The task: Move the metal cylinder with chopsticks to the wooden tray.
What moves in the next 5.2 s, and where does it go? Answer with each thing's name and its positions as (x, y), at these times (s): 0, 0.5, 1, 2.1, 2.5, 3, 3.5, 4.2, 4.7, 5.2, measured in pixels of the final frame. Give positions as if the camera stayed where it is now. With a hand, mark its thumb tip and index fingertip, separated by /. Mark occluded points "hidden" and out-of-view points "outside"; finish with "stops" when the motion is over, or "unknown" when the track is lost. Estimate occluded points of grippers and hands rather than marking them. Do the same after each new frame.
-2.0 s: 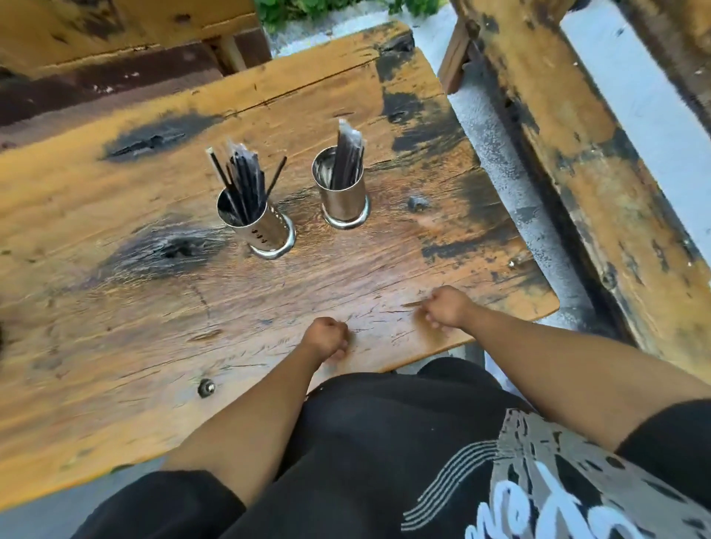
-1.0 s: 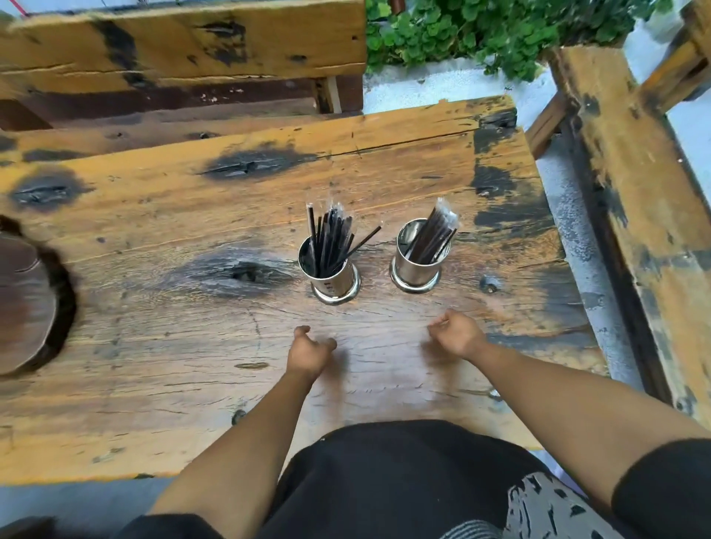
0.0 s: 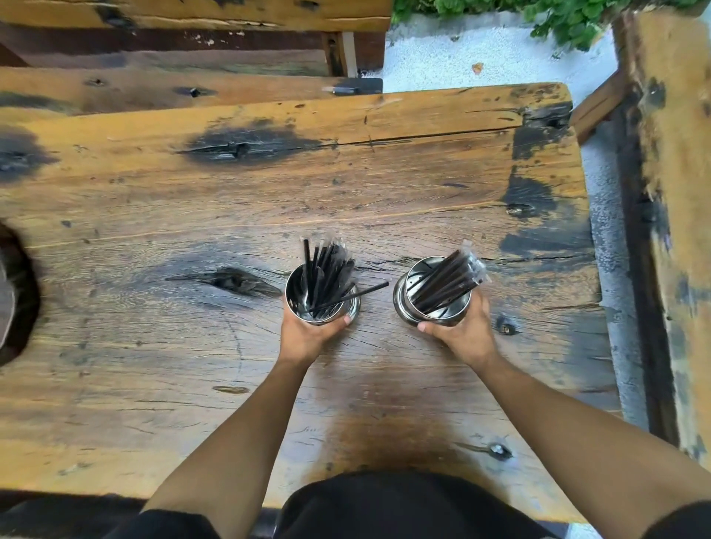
metal cylinder with black straws: (319, 297) (315, 301) (311, 347) (269, 420) (228, 492) outside outside outside outside outside
metal cylinder with brown chopsticks: (433, 292) (429, 294) (420, 333) (369, 402) (323, 438) (266, 501) outside outside outside outside
left hand: (353, 323)/(316, 292) (348, 325)/(312, 298) (341, 377)/(305, 341) (303, 454)/(264, 413) (272, 508)/(224, 486) outside outside outside outside outside
right hand: (416, 330)/(456, 285) (405, 327)/(436, 291) (398, 376)/(428, 334) (348, 463)/(377, 397) (321, 505)/(329, 430) outside/(267, 484) outside outside outside outside

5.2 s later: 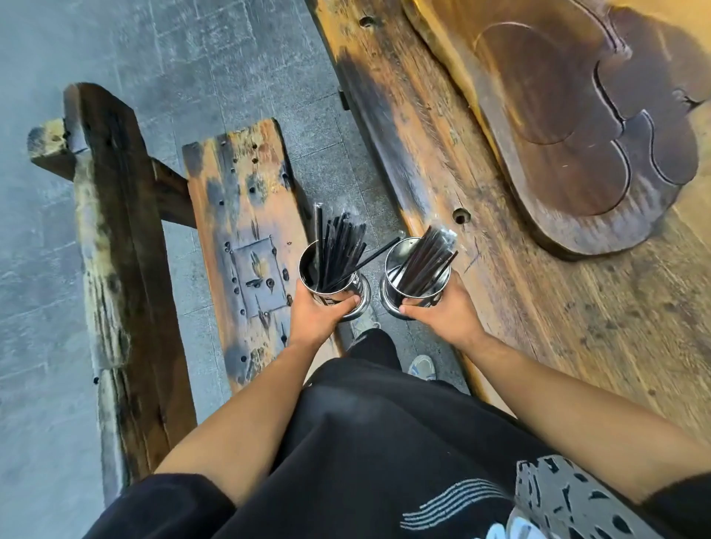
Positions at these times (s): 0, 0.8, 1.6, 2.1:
metal cylinder with black straws: (333, 279) (354, 118) (445, 32) (500, 0)
metal cylinder with brown chopsticks: (416, 277) (426, 147) (504, 77) (542, 77)
left hand: (359, 286)/(331, 275) (367, 141)/(352, 121) (446, 55)/(443, 35) (491, 21)/(498, 7)
right hand: (394, 295)/(421, 265) (396, 159)/(435, 150) (466, 79)/(500, 89) (501, 75)/(532, 90)

